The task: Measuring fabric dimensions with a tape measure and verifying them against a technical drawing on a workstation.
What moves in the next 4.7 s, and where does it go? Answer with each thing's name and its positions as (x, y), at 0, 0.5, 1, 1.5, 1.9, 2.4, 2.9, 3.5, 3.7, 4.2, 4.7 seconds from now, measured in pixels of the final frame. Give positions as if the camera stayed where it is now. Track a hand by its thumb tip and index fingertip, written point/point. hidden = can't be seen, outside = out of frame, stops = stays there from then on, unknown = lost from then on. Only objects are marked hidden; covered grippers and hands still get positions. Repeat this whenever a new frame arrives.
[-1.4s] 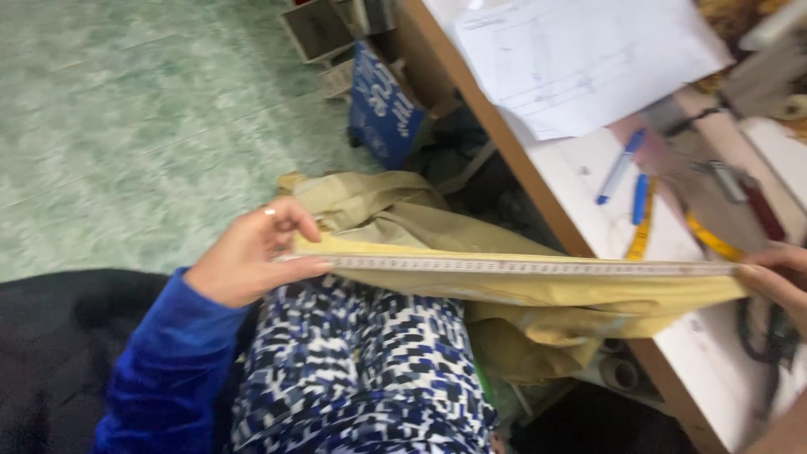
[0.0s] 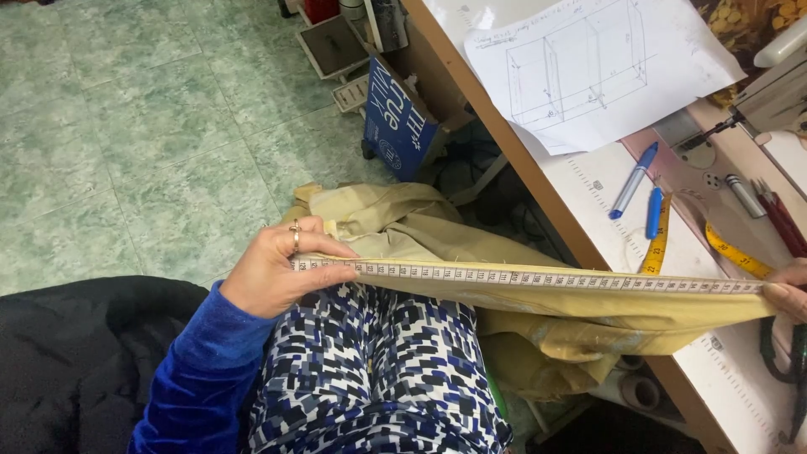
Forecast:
white and yellow tape measure: (536, 277) (541, 278) (579, 319) (391, 284) (407, 307) (404, 336) (413, 325) (415, 292) (418, 291) (420, 292) (427, 293)
yellow-khaki fabric: (492, 284) (490, 283) (451, 266) (400, 258) (403, 252) (398, 251) (401, 250) (403, 247) (403, 248) (404, 246) (407, 240)
left hand: (351, 273)/(355, 257) (357, 266)/(355, 266) (395, 277)/(394, 285) (370, 243)/(370, 225) (406, 284)/(409, 284) (422, 291)/(425, 290) (422, 303)/(430, 300) (426, 311)/(430, 303) (428, 307)/(435, 297) (425, 298)/(434, 295) (424, 291)/(429, 298)
right hand: (763, 285)/(759, 289) (756, 286)/(754, 286) (402, 301)/(384, 257) (427, 293)/(417, 292) (432, 294)/(421, 285) (443, 299)/(430, 290) (435, 301)/(434, 296) (434, 298)/(435, 294) (442, 296)/(441, 299) (439, 295)/(442, 294) (436, 291)/(435, 294)

